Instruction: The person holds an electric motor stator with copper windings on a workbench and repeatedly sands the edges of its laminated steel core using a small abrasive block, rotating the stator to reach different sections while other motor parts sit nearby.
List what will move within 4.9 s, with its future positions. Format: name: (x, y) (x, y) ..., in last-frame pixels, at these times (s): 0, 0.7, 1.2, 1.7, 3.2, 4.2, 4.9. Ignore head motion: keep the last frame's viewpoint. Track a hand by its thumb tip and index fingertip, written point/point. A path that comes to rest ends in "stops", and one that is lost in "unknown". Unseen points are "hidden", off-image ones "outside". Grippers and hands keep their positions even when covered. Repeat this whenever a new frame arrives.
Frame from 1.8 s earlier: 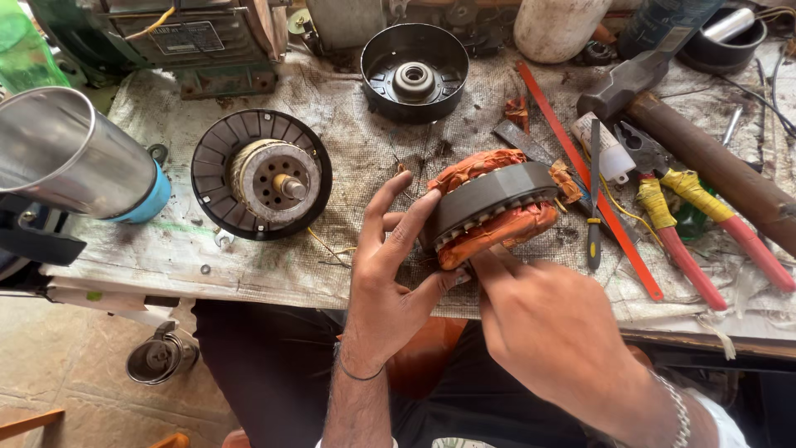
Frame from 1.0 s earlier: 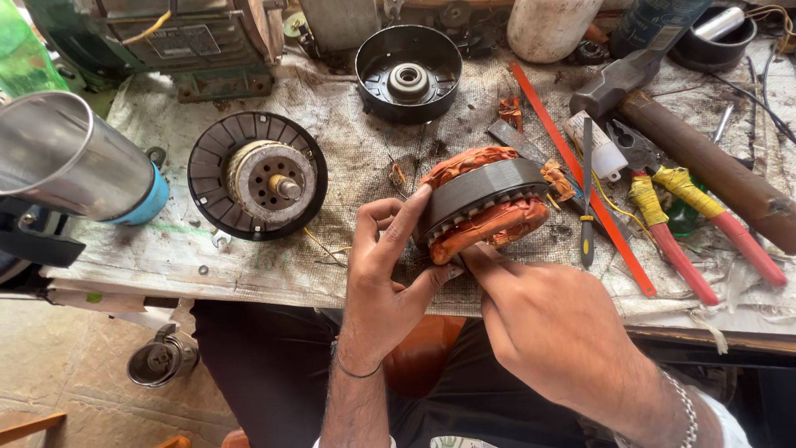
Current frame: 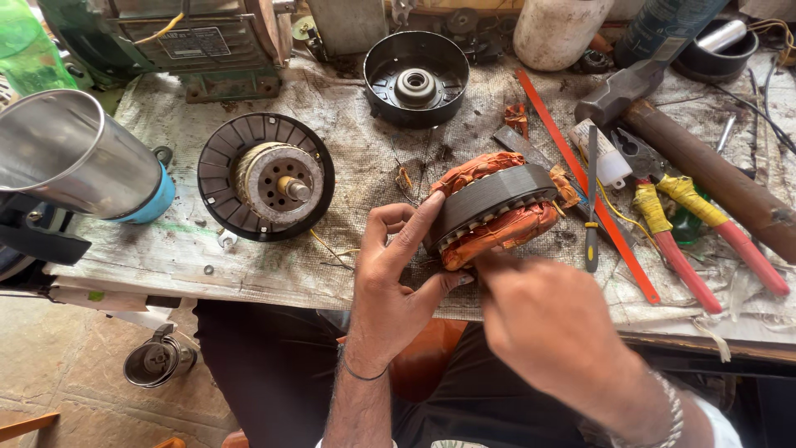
left hand: (459, 280)/(439, 197) (468, 280)/(458, 192) (455, 270)/(450, 191) (453, 275)/(445, 203) (456, 276)/(446, 196) (458, 283)/(449, 203) (453, 277)/(442, 196)
right hand: (494, 294)/(492, 285) (496, 288)/(506, 284) (498, 290)/(488, 258) (482, 277)/(491, 274) (507, 302)/(504, 290) (494, 282)/(485, 266) (493, 277)/(491, 267)

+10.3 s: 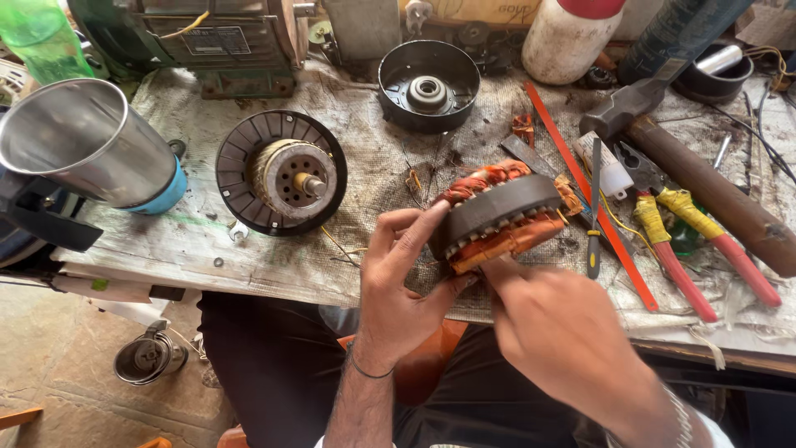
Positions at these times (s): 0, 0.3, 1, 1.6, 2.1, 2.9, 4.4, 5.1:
left hand: (459, 277)/(444, 205) (465, 276)/(448, 203) (468, 279)/(456, 200) (468, 281)/(466, 194) (456, 275)/(447, 197) (463, 276)/(456, 197) (451, 283)/(451, 200) (451, 281)/(444, 202)
right hand: (492, 291)/(493, 274) (499, 296)/(504, 286) (496, 289)/(494, 271) (501, 288)/(501, 269) (497, 298)/(500, 279) (496, 286)/(502, 279) (506, 298)/(498, 261) (497, 289)/(500, 284)

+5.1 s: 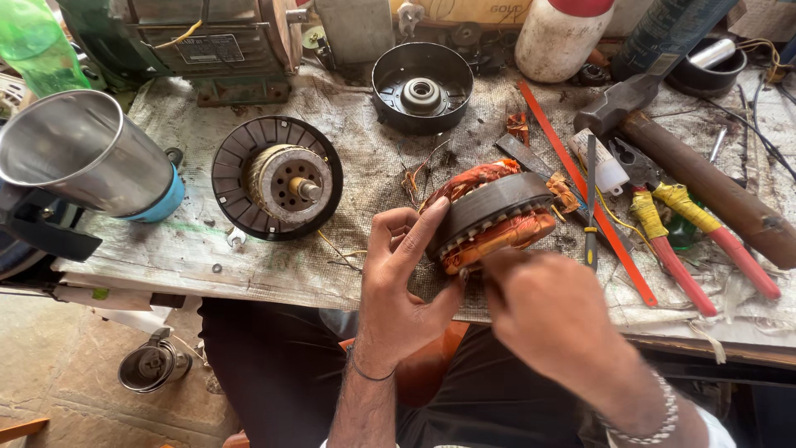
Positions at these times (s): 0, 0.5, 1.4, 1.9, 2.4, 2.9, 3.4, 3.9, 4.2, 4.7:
left hand: (451, 281)/(441, 202) (446, 280)/(435, 200) (440, 276)/(427, 197) (451, 275)/(430, 205) (443, 278)/(431, 214) stops
right hand: (497, 288)/(500, 283) (475, 292)/(462, 266) (484, 302)/(475, 272) (484, 293)/(478, 268) (481, 293)/(484, 290) (477, 298)/(478, 281) (484, 298)/(486, 289) (487, 299)/(491, 290) (486, 287)/(493, 281) (492, 295)/(475, 264)

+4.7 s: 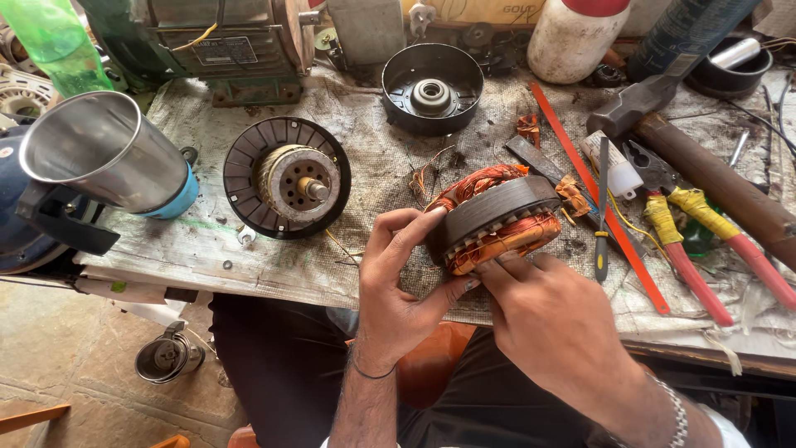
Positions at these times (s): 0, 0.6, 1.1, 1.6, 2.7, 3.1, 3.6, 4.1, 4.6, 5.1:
left hand: (470, 283)/(442, 214) (478, 286)/(446, 212) (471, 282)/(457, 200) (469, 277)/(455, 205) stops
right hand: (499, 298)/(483, 267) (499, 294)/(496, 276) (503, 278)/(505, 271) (503, 276)/(501, 268) (497, 283)/(484, 267) (500, 284)/(492, 279) (499, 285)/(492, 273) (496, 279)/(501, 272) (503, 287)/(498, 267) (499, 276)/(501, 276)

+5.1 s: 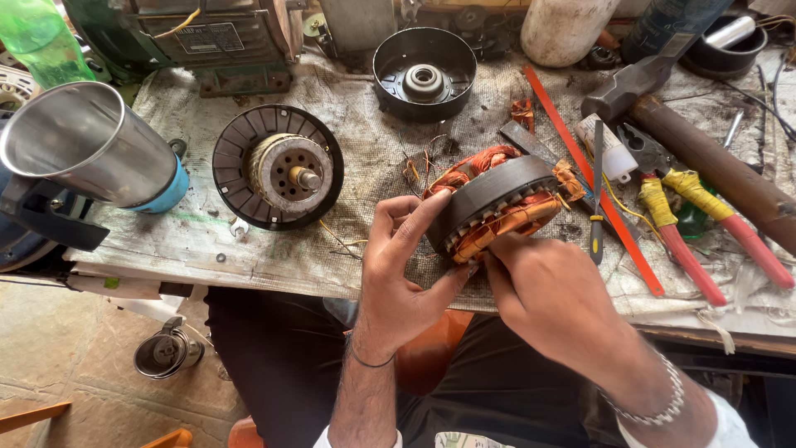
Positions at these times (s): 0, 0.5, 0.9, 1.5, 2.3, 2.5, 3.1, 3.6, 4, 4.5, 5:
motor stator with copper windings: (493, 202) (492, 203) (491, 205) (492, 205) (489, 202) (485, 205) (461, 212) (453, 212) (456, 214) (467, 210) (484, 206)
small dark abrasive piece: hidden hidden (498, 269) (504, 286) hidden hidden (438, 274) (432, 270) hidden hidden hidden
left hand: (465, 270)/(445, 196) (459, 268)/(443, 195) (457, 271)/(442, 197) (462, 269)/(445, 197) (453, 267)/(442, 196) (445, 269)/(434, 196) (423, 275)/(408, 200) (421, 272)/(403, 201) (421, 272)/(408, 200) (432, 269)/(415, 197) (446, 271)/(431, 198)
right hand: (494, 263)/(497, 263) (496, 269)/(497, 266) (492, 279)/(493, 267) (494, 290)/(482, 254) (485, 283)/(487, 266) (475, 282)/(480, 272) (452, 292)/(451, 275) (449, 287)/(451, 272) (451, 289)/(445, 259) (464, 281)/(460, 257) (486, 298)/(476, 253)

